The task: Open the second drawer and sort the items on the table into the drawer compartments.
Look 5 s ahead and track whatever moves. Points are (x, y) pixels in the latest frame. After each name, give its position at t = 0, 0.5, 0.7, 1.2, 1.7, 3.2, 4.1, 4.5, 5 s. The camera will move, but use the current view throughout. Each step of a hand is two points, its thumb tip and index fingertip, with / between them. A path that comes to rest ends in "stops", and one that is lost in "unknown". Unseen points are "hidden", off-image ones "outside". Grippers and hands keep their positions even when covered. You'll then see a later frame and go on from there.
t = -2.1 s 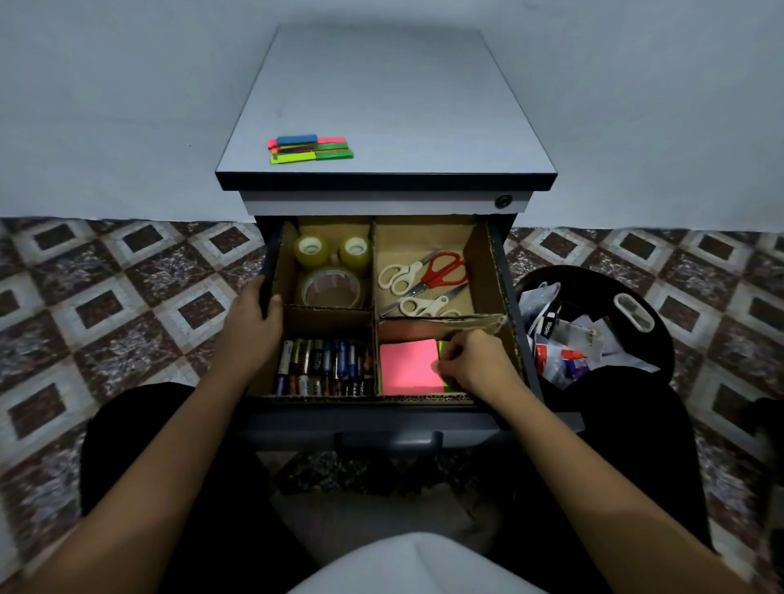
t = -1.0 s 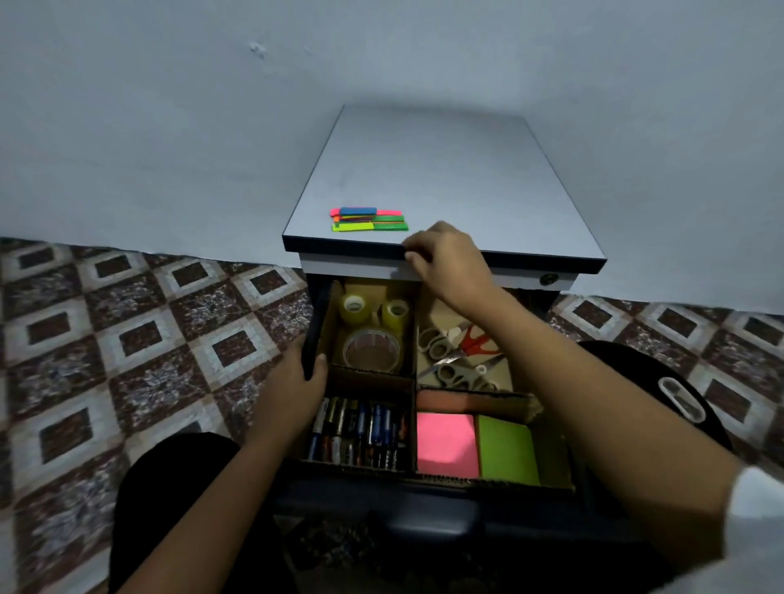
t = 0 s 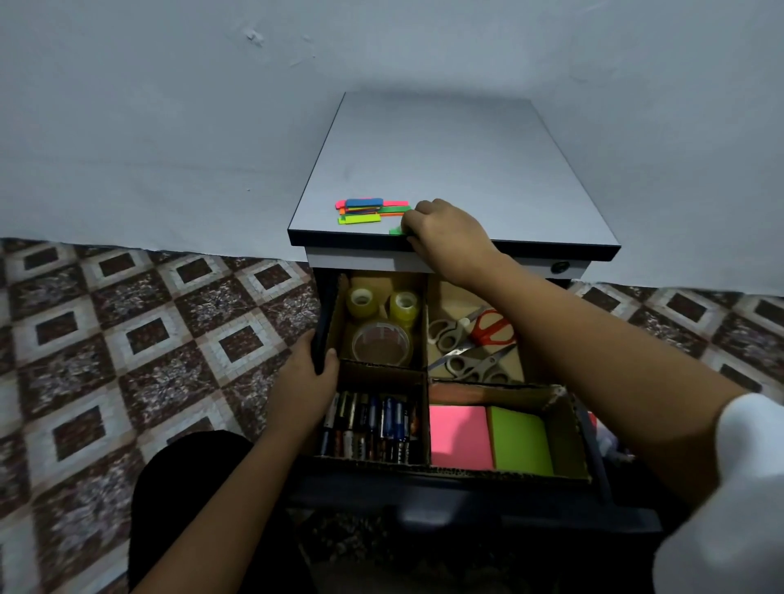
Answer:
green sticky flag strip: (397, 231) (436, 315) (452, 392) (435, 418) (431, 430) stops
green sticky flag strip: (394, 209) (394, 209) (394, 209) (394, 209) (394, 209) (393, 218) (400, 225) stops
right hand: (411, 228)/(406, 218) (440, 326)/(436, 329) (454, 403)/(452, 406) (441, 417)/(444, 422) (442, 424)/(436, 429) (405, 217)/(402, 214) (398, 210)/(403, 208) (397, 213)/(403, 209) (413, 203)/(408, 200)

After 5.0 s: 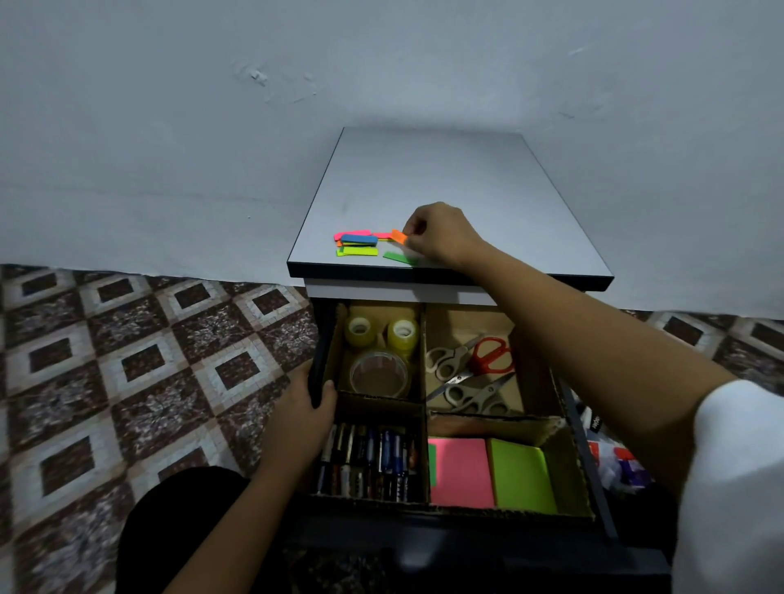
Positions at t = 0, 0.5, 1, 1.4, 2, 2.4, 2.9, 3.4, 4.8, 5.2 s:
orange sticky flag strip: (399, 236) (462, 372) (442, 458) (435, 459) stops
green sticky flag strip: (398, 257) (398, 257) (398, 257) (398, 257) (398, 257) (398, 257) (393, 259) (423, 338) (441, 466) (441, 466)
right hand: (410, 235)/(405, 232) (465, 376)/(464, 377) (444, 464)/(450, 464) (442, 455)/(441, 457) (442, 455)/(435, 454) (420, 278)/(415, 262) (405, 262)/(403, 250) (432, 341)/(425, 340) (447, 399)/(444, 408) (397, 224)/(393, 219)

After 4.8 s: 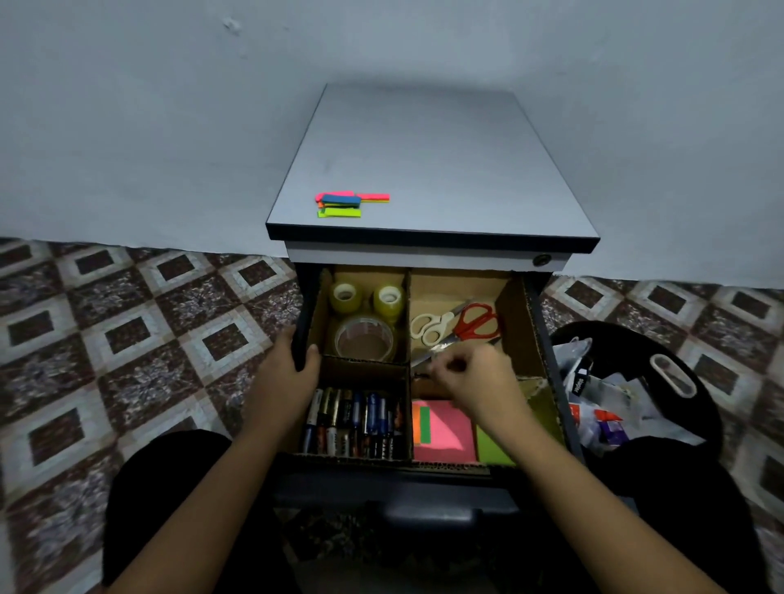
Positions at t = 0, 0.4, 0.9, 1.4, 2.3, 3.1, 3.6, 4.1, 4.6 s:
pink sticky flag strip: (374, 197) (374, 197) (365, 197) (374, 200) (440, 411) (427, 425) stops
right hand: (431, 361)/(428, 370) (380, 184)/(376, 179) (374, 191)/(377, 193) (385, 200)/(389, 196) (439, 423)/(452, 410) (438, 414)/(434, 415) (436, 418)/(429, 423) (422, 347)/(417, 342) (348, 194)/(342, 187)

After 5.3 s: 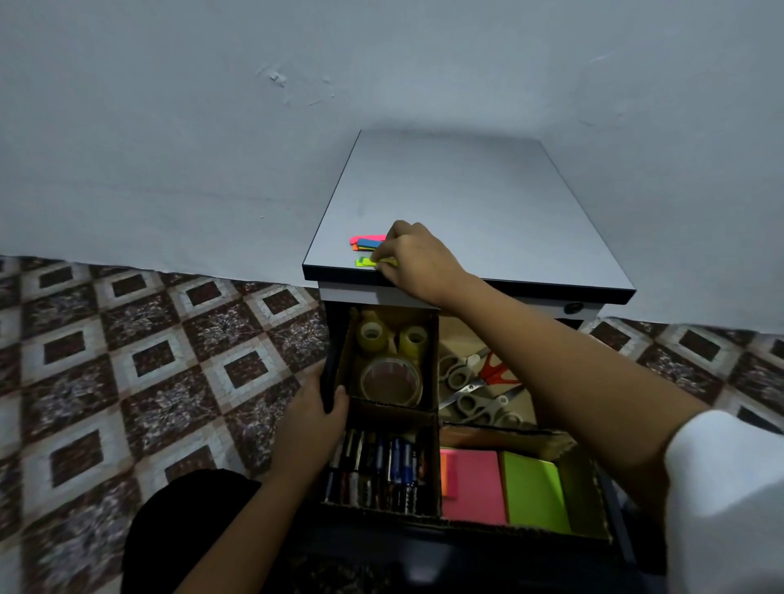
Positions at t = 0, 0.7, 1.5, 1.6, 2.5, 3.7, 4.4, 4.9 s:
yellow-green sticky flag strip: (372, 262) (375, 266) (477, 475) (477, 476) (464, 477) stops
right hand: (376, 260)/(372, 250) (393, 260)/(387, 256) (477, 479)/(481, 479) (475, 477)/(483, 478) (473, 474)/(471, 480) (446, 341)/(442, 339) (381, 246)/(374, 235) (383, 251)/(377, 241)

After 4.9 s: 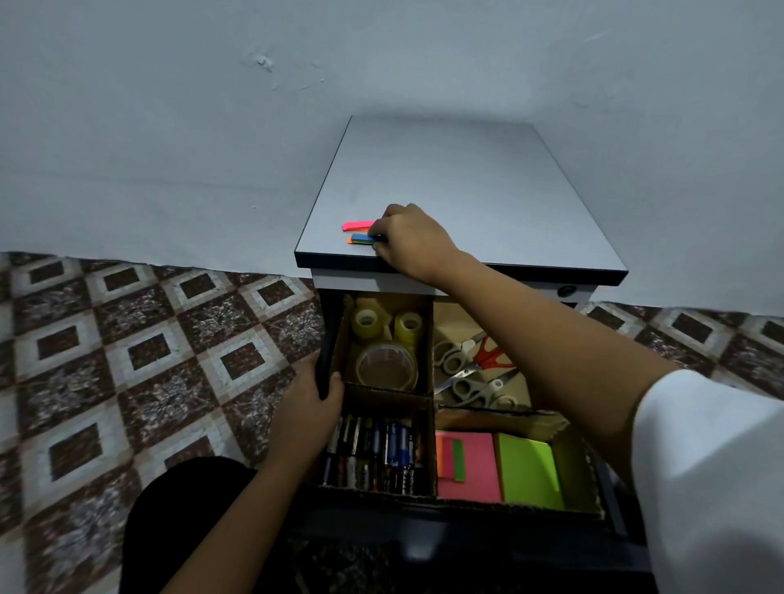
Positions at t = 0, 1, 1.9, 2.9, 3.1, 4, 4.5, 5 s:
blue sticky flag strip: (365, 238) (366, 229) (461, 382) (471, 459) stops
right hand: (375, 237)/(370, 227) (376, 231)/(379, 226) (463, 390)/(459, 379) (486, 455)/(478, 462) (486, 457)/(476, 465) (452, 317)/(448, 321) (373, 237)/(387, 238) (373, 239)/(385, 239)

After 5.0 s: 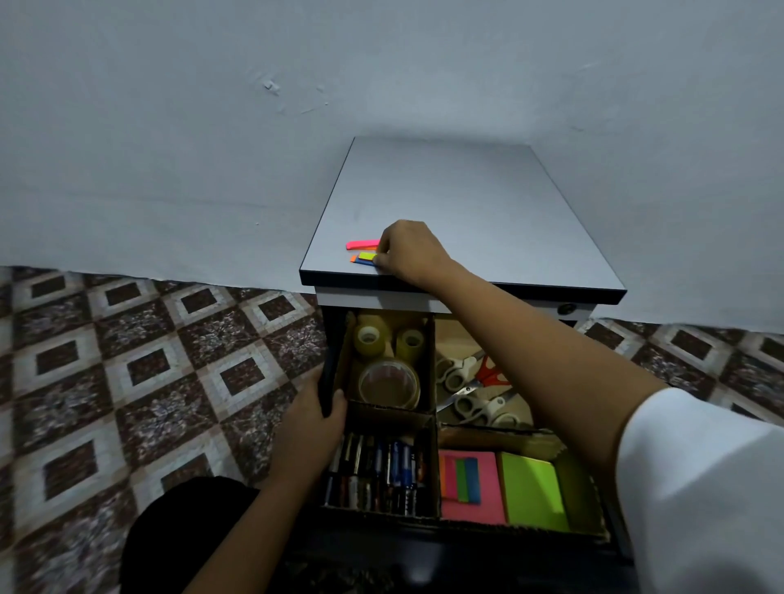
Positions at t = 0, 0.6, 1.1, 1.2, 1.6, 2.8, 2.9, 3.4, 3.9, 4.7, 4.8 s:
yellow sticky flag strip: (369, 256) (365, 260) (361, 261) (361, 261) (381, 253) (490, 469) (489, 468) (482, 481) stops
right hand: (376, 258)/(388, 257) (378, 263)/(391, 261) (377, 257)/(378, 254) (375, 261)/(376, 251) (381, 264)/(388, 261) (493, 477)/(505, 483) (487, 475)/(505, 487) (493, 472)/(493, 484) (479, 474)/(489, 480) (494, 466)/(494, 478) (493, 458)/(491, 462)

